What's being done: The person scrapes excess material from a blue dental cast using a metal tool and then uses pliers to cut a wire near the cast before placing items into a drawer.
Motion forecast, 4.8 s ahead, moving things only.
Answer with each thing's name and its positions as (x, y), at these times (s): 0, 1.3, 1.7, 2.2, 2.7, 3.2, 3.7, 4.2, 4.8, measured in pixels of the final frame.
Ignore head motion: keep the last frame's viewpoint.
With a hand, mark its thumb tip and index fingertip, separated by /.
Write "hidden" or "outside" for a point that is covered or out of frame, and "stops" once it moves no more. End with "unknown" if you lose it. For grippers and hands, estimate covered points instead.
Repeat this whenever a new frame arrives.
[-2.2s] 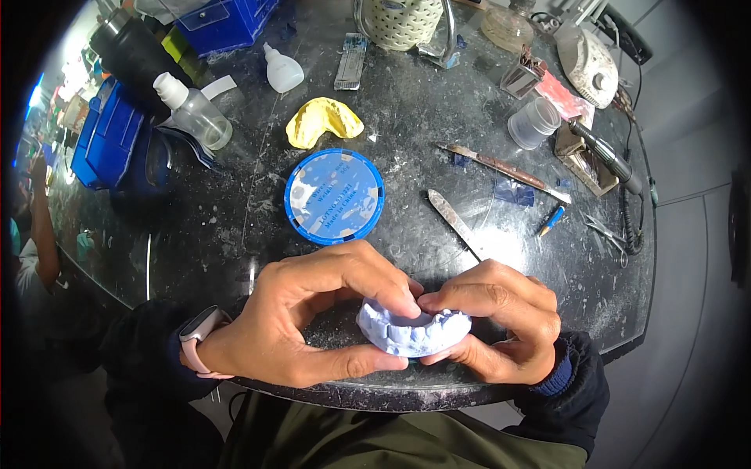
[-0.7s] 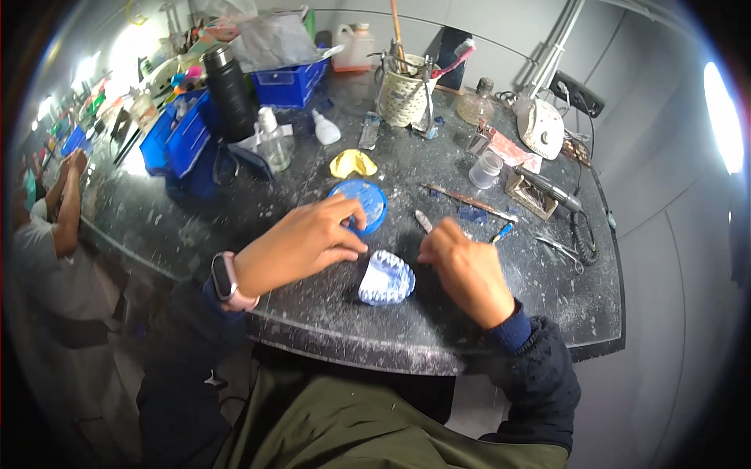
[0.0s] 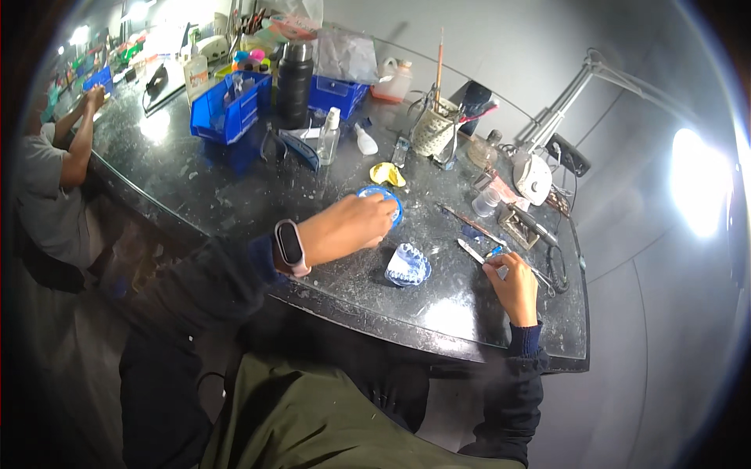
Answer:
round blue wire spool case: (380, 206) (509, 269) (530, 253) (478, 287) (480, 301) (472, 330) (468, 317) (410, 359) (408, 337)
thin metal wire: hidden hidden hidden (440, 243) (458, 273) (481, 270) (403, 242) (409, 240) (397, 256)
left hand: (380, 231)/(380, 221) (444, 217)/(453, 182) (402, 278)/(412, 250) (421, 217)/(426, 221) (382, 260)/(390, 240) (380, 282)/(387, 274) (357, 244)/(361, 238) (381, 259)/(383, 249) (380, 286)/(386, 273)
right hand: (490, 265)/(496, 264) (541, 190)/(522, 194) (547, 173)/(525, 181) (463, 239)/(463, 246) (481, 263)/(478, 265) (493, 279)/(490, 276) (507, 298)/(518, 272) (456, 302)/(460, 284) (425, 324)/(428, 301)

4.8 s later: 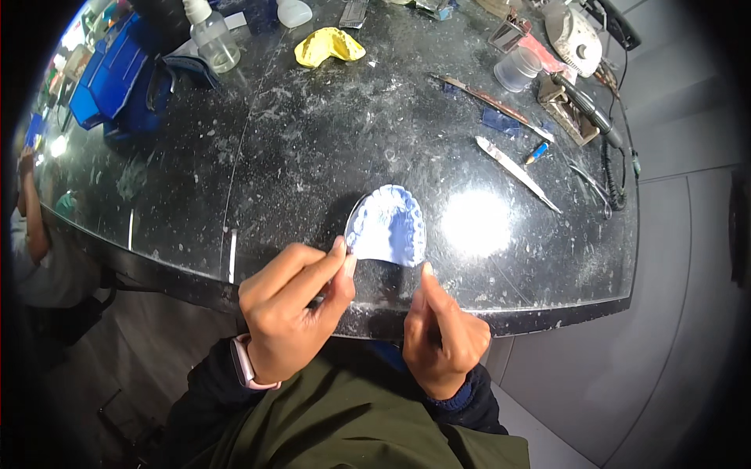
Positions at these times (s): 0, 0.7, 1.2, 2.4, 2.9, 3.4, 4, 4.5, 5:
thin metal wire: (366, 195) (382, 231) (390, 234) (383, 216) (384, 221) (378, 232) (383, 227) (387, 227) (370, 198)
left hand: (343, 258)/(346, 240) (341, 292)/(342, 261) (338, 289)/(334, 268) (339, 286)/(334, 239) (336, 290)/(342, 260) (333, 294)/(334, 274) (337, 294)/(333, 279) (336, 294)/(333, 278) (333, 271)/(340, 247)
right hand: (428, 293)/(429, 264) (416, 326)/(413, 297) (427, 324)/(430, 294) (409, 339)/(408, 295) (414, 330)/(426, 281) (414, 330)/(434, 279) (425, 321)/(436, 272) (428, 320)/(443, 270) (427, 306)/(436, 261)

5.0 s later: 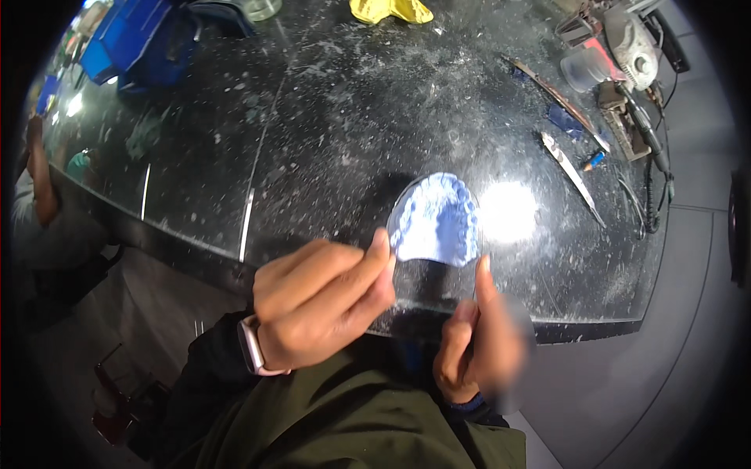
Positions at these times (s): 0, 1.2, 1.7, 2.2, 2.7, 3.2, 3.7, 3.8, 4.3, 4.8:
round blue wire spool case: (415, 355) hidden (407, 340) (410, 334) (412, 337) (409, 335) (369, 404) (355, 392) (69, 362) (100, 89)
thin metal wire: (425, 176) (428, 174) (431, 170) (431, 162) (432, 173) (417, 162) hidden hidden hidden (73, 119)
left hand: (372, 256)/(387, 231) (381, 230)/(378, 231) (379, 239)/(381, 234) (379, 236)/(386, 217) (379, 237)/(384, 222) (372, 221)/(375, 202) (324, 398)/(332, 378) (310, 392)/(319, 372) unknown

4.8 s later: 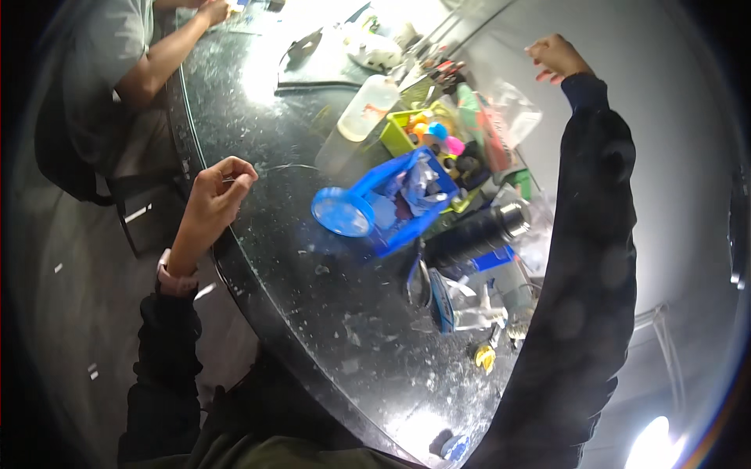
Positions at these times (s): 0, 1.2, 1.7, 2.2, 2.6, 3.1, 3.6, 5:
round blue wire spool case: (343, 212) (305, 252) (311, 294) (258, 198) (318, 304) outside outside outside
thin metal wire: (287, 166) (301, 220) (291, 225) (300, 228) (314, 233) outside outside hidden
orange-handled cutting pliers: (447, 73) (463, 45) (589, 105) outside (479, 451) (496, 450) outside outside
left hand: (252, 174)/(255, 181) (261, 232)/(263, 215) (236, 206)/(239, 204) (181, 157)/(186, 146) (184, 295)/(202, 242) outside outside outside
right hand: (526, 42)/(530, 48) (499, 41)/(497, 37) (648, 112)/(645, 103) outside outside (489, 466)/(499, 462) outside outside

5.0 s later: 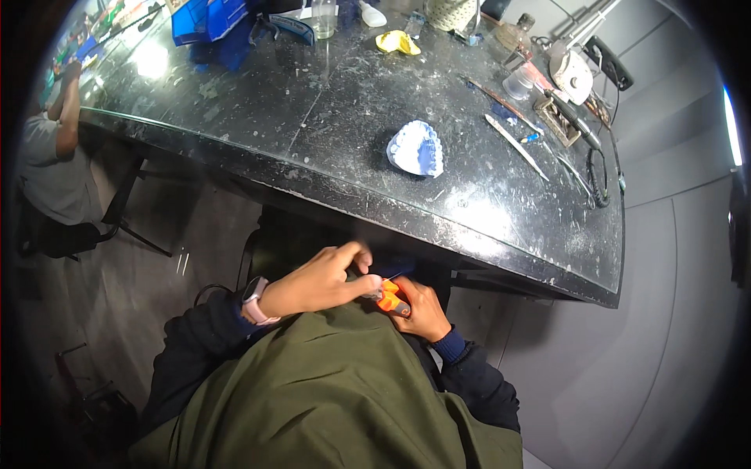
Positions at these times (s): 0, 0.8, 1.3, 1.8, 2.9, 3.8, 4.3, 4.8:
round blue wire spool case: (393, 265) (399, 261) hidden hidden (322, 285) (214, 265) (198, 240) (179, 239)
orange-handled cutting pliers: (388, 297) (397, 296) (394, 290) (413, 317) (531, 223) stops
gray drawer with black handle: hidden hidden hidden hidden hidden (206, 142) (202, 135) (161, 189)
left hand: (374, 275)/(365, 264) (388, 286)/(384, 279) (395, 275)/(390, 275) (388, 282)/(385, 283) (216, 191)/(230, 215) (199, 144)/(204, 136) (201, 138)/(206, 134) (159, 199)/(159, 209)
right hand: (387, 303)/(390, 284) (394, 300)/(394, 280) (395, 295)/(394, 276) (423, 319)/(422, 292) (320, 288)/(303, 252) (224, 262)/(196, 247) (207, 240)/(180, 221) (187, 237)/(160, 214)

